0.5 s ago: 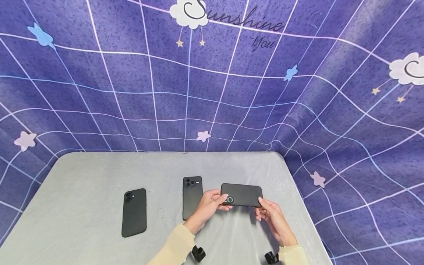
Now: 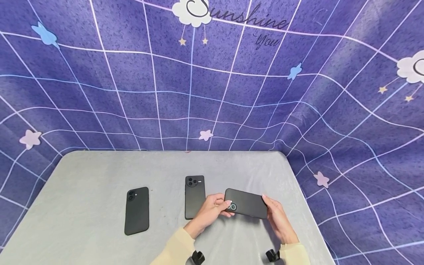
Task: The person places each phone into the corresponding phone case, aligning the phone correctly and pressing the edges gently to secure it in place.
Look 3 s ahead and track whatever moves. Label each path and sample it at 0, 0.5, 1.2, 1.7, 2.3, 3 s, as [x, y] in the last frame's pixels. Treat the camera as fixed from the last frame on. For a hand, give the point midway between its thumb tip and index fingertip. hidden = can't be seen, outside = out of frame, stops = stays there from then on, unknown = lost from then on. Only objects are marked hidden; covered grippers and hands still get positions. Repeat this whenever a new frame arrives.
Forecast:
phone in black case with two teal-ringed lenses: [246, 203] [247, 204] [245, 212] [245, 213] [245, 210] [248, 196]
left hand: [227, 203] [228, 204] [228, 201] [228, 202] [227, 198] [214, 199]

